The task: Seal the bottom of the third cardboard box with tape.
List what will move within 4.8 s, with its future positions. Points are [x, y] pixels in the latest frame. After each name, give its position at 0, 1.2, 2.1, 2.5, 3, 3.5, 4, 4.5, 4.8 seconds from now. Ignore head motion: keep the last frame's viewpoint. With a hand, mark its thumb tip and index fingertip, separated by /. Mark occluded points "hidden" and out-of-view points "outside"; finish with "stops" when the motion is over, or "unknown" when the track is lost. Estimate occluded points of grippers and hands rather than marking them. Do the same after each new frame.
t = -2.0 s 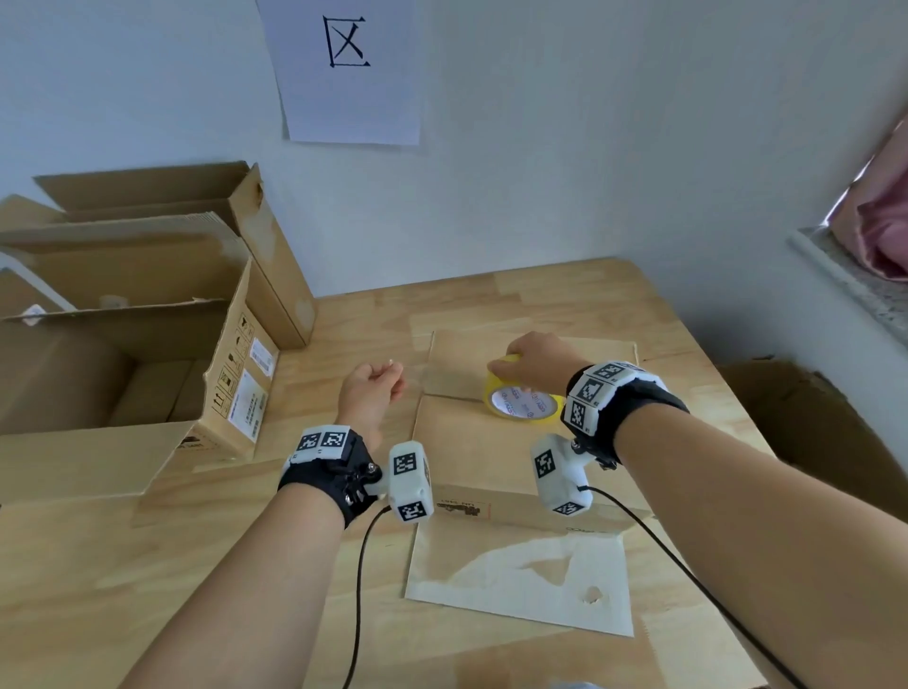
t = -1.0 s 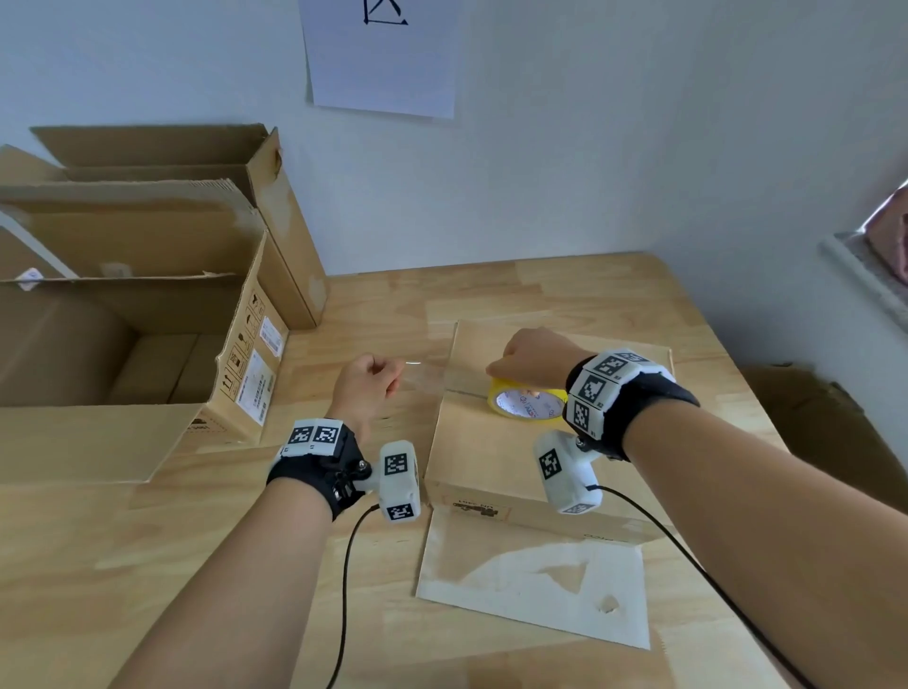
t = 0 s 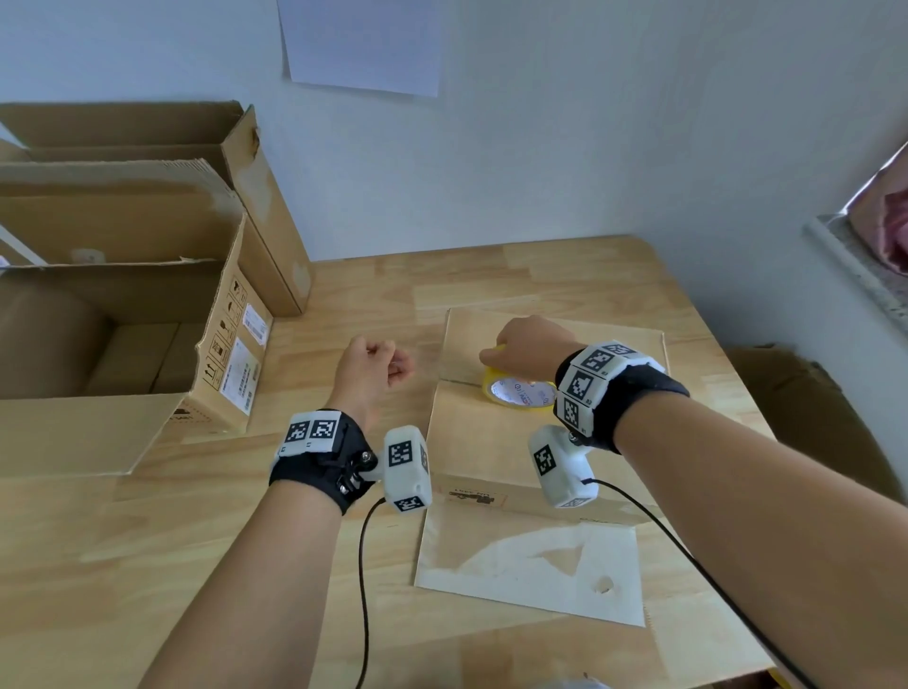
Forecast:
yellow tape roll: [521, 389] [512, 386] [512, 384] [518, 385] [524, 386] [652, 395] [703, 413] [715, 424] [757, 431]
left hand: [386, 343]/[391, 346] [410, 382]/[404, 378] [400, 383]/[417, 380] [453, 365]/[456, 358] [448, 364]/[443, 359] [449, 363]/[445, 361] [454, 365]/[448, 370] [461, 367]/[454, 377] [463, 366]/[453, 376]
right hand: [492, 352]/[517, 366] [481, 344]/[508, 363] [485, 341]/[509, 353] [490, 345]/[515, 357] [483, 344]/[536, 360] [604, 342]/[658, 359] [663, 350]/[692, 375] [659, 371]/[682, 388] [702, 375]/[762, 393]

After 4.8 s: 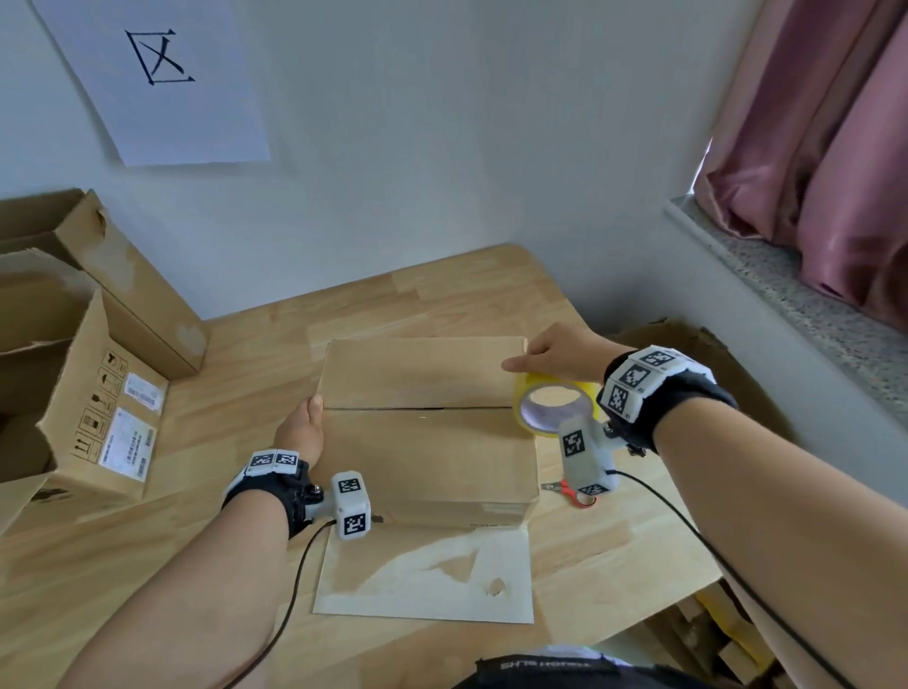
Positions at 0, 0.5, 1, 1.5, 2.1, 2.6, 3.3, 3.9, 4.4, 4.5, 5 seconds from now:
brown cardboard box with splayed flaps: [426, 443] [426, 443] [426, 443] [430, 446] [433, 447] [434, 445] [393, 425] [372, 399] [365, 400] [366, 399] [372, 386]
yellow tape roll: [553, 403] [575, 426] [571, 441] [576, 441] [584, 437] [582, 441] [521, 442] [480, 436] stops
left hand: [313, 395]/[317, 406] [318, 395]/[319, 404] [318, 395]/[318, 404] [325, 392]/[322, 398] [329, 394]/[324, 399] [331, 395]/[324, 399] [302, 357]/[293, 368] [289, 327]/[284, 343] [370, 385]/[350, 355] [397, 397]/[380, 363] [439, 443]/[412, 375]
right hand: [504, 364]/[551, 370] [526, 392]/[569, 404] [526, 402]/[555, 426] [521, 408]/[567, 422] [530, 410]/[566, 424] [533, 414]/[548, 424] [480, 405]/[502, 422] [444, 394]/[470, 415] stops

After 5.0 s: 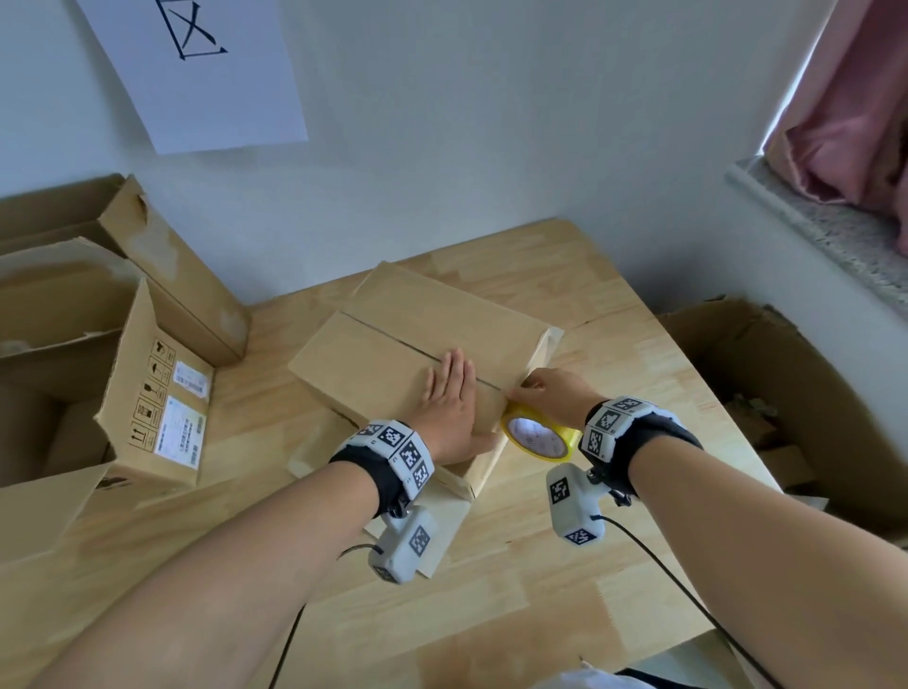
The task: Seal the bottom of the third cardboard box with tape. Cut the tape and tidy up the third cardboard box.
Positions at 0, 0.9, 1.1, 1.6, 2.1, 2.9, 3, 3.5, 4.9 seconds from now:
brown cardboard box with splayed flaps: [423, 374] [436, 332] [438, 326] [445, 329] [446, 327] [447, 326] [446, 321] [444, 304] [448, 308]
yellow tape roll: [539, 433] [527, 427] [524, 423] [518, 419] [518, 419] [499, 428] [489, 428] [451, 419] [457, 431]
red-handled scissors: hidden hidden hidden hidden [624, 478] [622, 401] [602, 364] [487, 337] [479, 345]
left hand: [498, 434]/[466, 361] [472, 391]/[473, 343] [488, 365]/[491, 337] [493, 375]/[493, 342] [492, 377]/[492, 344] [479, 386]/[482, 354] [475, 385]/[478, 355] [431, 351]/[433, 336] [453, 400]/[459, 403]
right hand: [505, 387]/[525, 402] [515, 404]/[522, 419] [516, 403]/[524, 421] [547, 386]/[548, 409] [637, 485]/[637, 477] [620, 414]/[624, 403] [601, 377]/[602, 367] [490, 349]/[495, 349] [485, 355]/[495, 352]

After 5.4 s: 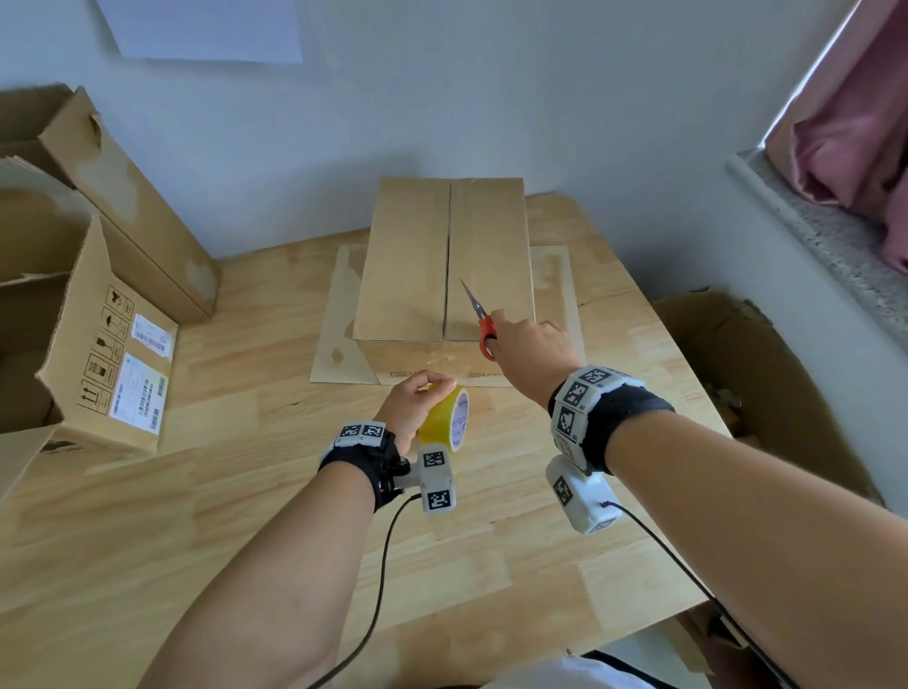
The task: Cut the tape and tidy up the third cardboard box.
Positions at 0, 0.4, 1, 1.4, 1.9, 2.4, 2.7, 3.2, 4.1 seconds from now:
yellow tape roll: [445, 418] [449, 437] [447, 420] [441, 429] [437, 427] [429, 436] [415, 451] [482, 466] [653, 445]
red-handled scissors: [484, 324] [487, 317] [490, 380] [479, 387] [477, 386] [472, 392] [534, 431] [537, 422] [537, 422]
left hand: [455, 380]/[453, 383] [454, 390]/[456, 397] [452, 385]/[455, 389] [453, 391]/[454, 394] [449, 389]/[450, 390] [446, 399]/[447, 400] [434, 424]/[440, 418] [487, 446]/[501, 432] [538, 407]/[545, 402]
right hand: [493, 332]/[503, 329] [498, 330]/[502, 326] [482, 394]/[494, 395] [466, 401]/[496, 400] [471, 401]/[499, 398] [463, 407]/[486, 408] [525, 440]/[540, 455] [561, 444]/[555, 442] [654, 420]/[651, 409]

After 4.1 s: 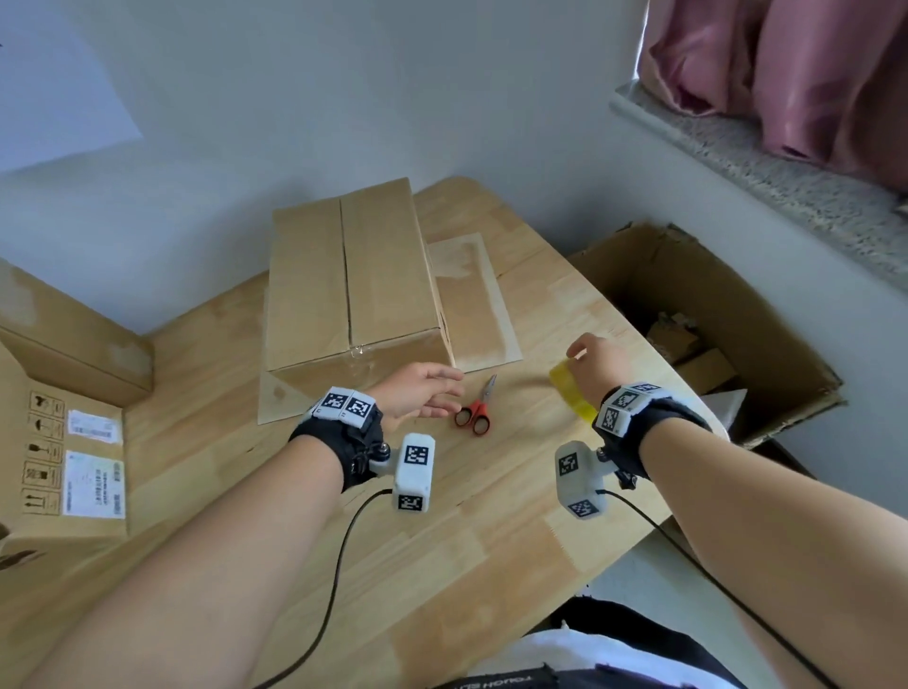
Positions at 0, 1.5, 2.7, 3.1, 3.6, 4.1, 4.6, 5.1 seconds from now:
yellow tape roll: [575, 389] [545, 387] stops
left hand: [455, 386]/[464, 379] [319, 351]/[349, 325] [313, 353]/[351, 329] [312, 353]/[352, 329] [308, 346]/[342, 322] [336, 385]/[340, 378] [333, 384]/[335, 384] [337, 388]/[340, 389]
right hand: [572, 365]/[570, 356] [350, 371]/[355, 369] [350, 363]/[352, 373] [348, 364]/[359, 377] [350, 364]/[363, 374] [355, 363]/[364, 369] [377, 369]/[381, 378] [348, 376]/[346, 380]

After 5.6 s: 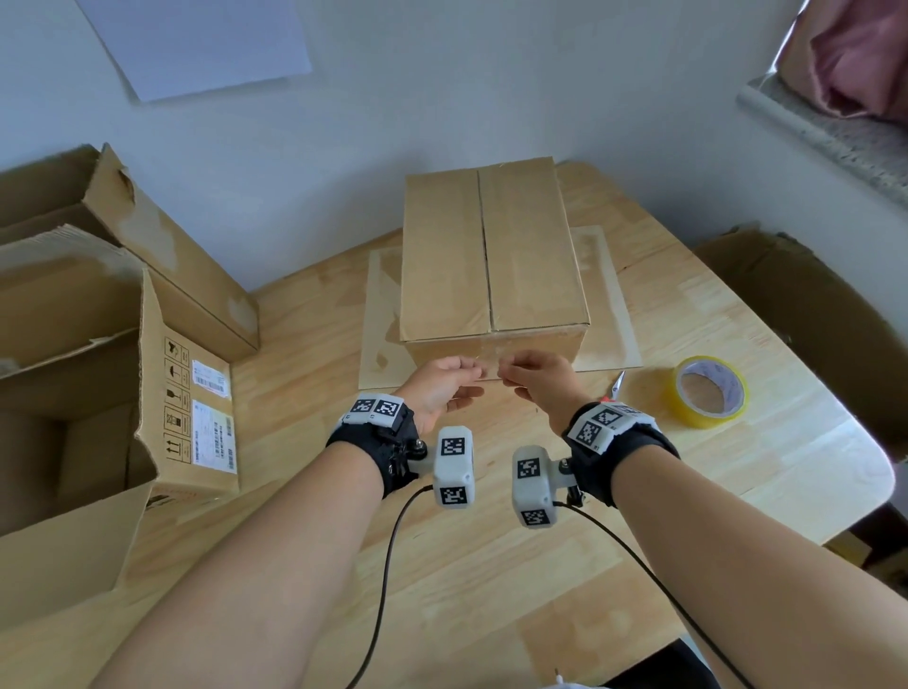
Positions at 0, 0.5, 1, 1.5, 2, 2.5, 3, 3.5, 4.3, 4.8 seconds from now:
left hand: [481, 372]/[490, 370] [446, 319]/[481, 316] [479, 328]/[503, 312] [500, 334]/[509, 307] [474, 342]/[505, 310] [486, 371]/[496, 318] [441, 361]/[493, 310] [432, 382]/[467, 362] [509, 329]/[509, 288] [505, 364]/[496, 320]
right hand: [500, 368]/[500, 366] [497, 361]/[498, 370] [495, 357]/[500, 364] [520, 359]/[518, 373] [515, 380]/[500, 368] [575, 373]/[568, 364] [548, 301]/[580, 299] [554, 302]/[582, 299] [549, 305]/[578, 300] [553, 303]/[571, 302]

